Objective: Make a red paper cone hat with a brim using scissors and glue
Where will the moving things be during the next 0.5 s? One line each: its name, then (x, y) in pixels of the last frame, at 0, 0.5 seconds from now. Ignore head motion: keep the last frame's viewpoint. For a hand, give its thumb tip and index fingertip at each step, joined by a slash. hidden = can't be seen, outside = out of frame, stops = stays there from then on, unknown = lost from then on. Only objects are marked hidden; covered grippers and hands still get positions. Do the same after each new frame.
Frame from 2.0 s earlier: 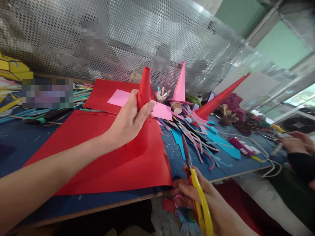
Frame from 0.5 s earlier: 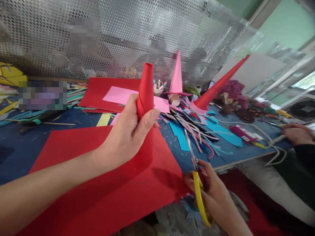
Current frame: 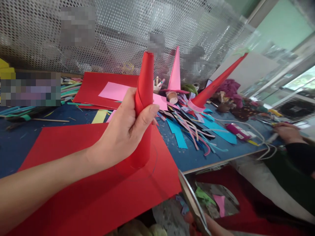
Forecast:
yellow and red handled scissors: (203, 181) (215, 191)

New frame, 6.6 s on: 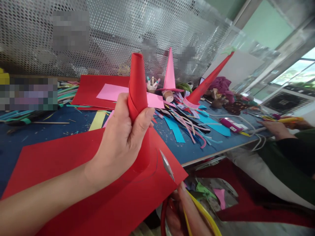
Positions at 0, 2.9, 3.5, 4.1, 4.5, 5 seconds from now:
large red paper sheet: (98, 187) (102, 170) (107, 165) (111, 164) (116, 162) (119, 158)
yellow and red handled scissors: (179, 193) (190, 161) (186, 158) (185, 148) (183, 143) (180, 137)
left hand: (154, 108)/(148, 112) (149, 111)/(147, 111) (150, 111)/(147, 113) (148, 112)/(147, 109) (147, 111)/(148, 112) (149, 109)/(150, 114)
right hand: (167, 191)/(160, 195) (182, 152)/(190, 177) (178, 146)/(185, 172) (176, 138)/(179, 159) (176, 138)/(176, 152) (177, 134)/(173, 146)

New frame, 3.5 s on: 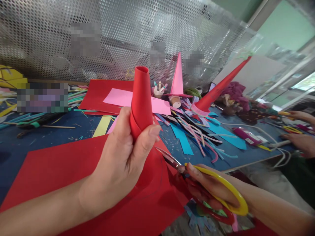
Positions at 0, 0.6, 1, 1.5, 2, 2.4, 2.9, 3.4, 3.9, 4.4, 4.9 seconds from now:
red paper cone: (142, 125) (142, 128) (141, 129) (142, 130) (142, 129) (140, 129) (140, 128) (141, 129) (143, 132) (144, 136) (128, 137)
large red paper sheet: (101, 191) (105, 189) (112, 186) (115, 181) (117, 179) (118, 177) (116, 177) (117, 179) (118, 190) (106, 210) (102, 223)
yellow and red handled scissors: (194, 176) (194, 164) (190, 157) (187, 150) (183, 145) (179, 141) (175, 139) (172, 136) (173, 137) (195, 133) (152, 134)
left hand: (155, 127)/(151, 128) (152, 127)/(151, 123) (151, 127)/(152, 127) (153, 125)/(154, 129) (152, 125)/(153, 127) (151, 125)/(155, 125) (151, 128)/(153, 127) (152, 127)/(153, 128) (155, 126)/(156, 129) (155, 126)/(154, 128) (137, 123)/(142, 128)
right hand: (185, 161)/(192, 192) (183, 152)/(185, 175) (183, 153)/(182, 167) (184, 147)/(179, 159) (177, 145)/(175, 154) (176, 144)/(172, 151) (172, 144)/(171, 148) (170, 143)/(169, 146) (171, 145)/(174, 147) (189, 140)/(184, 139) (141, 128)/(138, 125)

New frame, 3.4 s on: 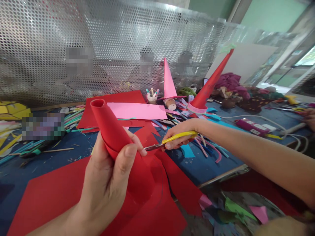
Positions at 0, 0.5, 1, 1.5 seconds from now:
red paper cone: (121, 147) (123, 150) (125, 154) (105, 160)
large red paper sheet: (103, 202) (102, 219) outside outside
yellow and red handled scissors: (168, 142) (168, 143) (190, 135) (150, 142)
left hand: (131, 143)/(134, 143) (133, 143)/(136, 144) (132, 143)/(135, 144) (110, 145)/(119, 147)
right hand: (165, 150)/(168, 153) (167, 152)/(172, 153) (185, 144)/(181, 143) (138, 139)/(134, 136)

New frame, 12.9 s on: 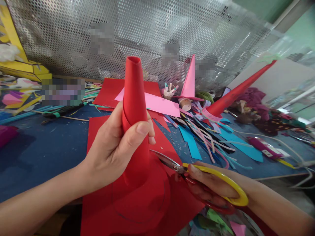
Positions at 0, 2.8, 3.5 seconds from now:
red paper cone: (135, 123) hidden (84, 135)
large red paper sheet: (138, 190) (142, 179) (131, 180)
yellow and red handled scissors: (194, 176) (182, 140) (168, 148)
right hand: (186, 166)/(184, 185) (173, 141)/(175, 133) (170, 152)/(170, 145)

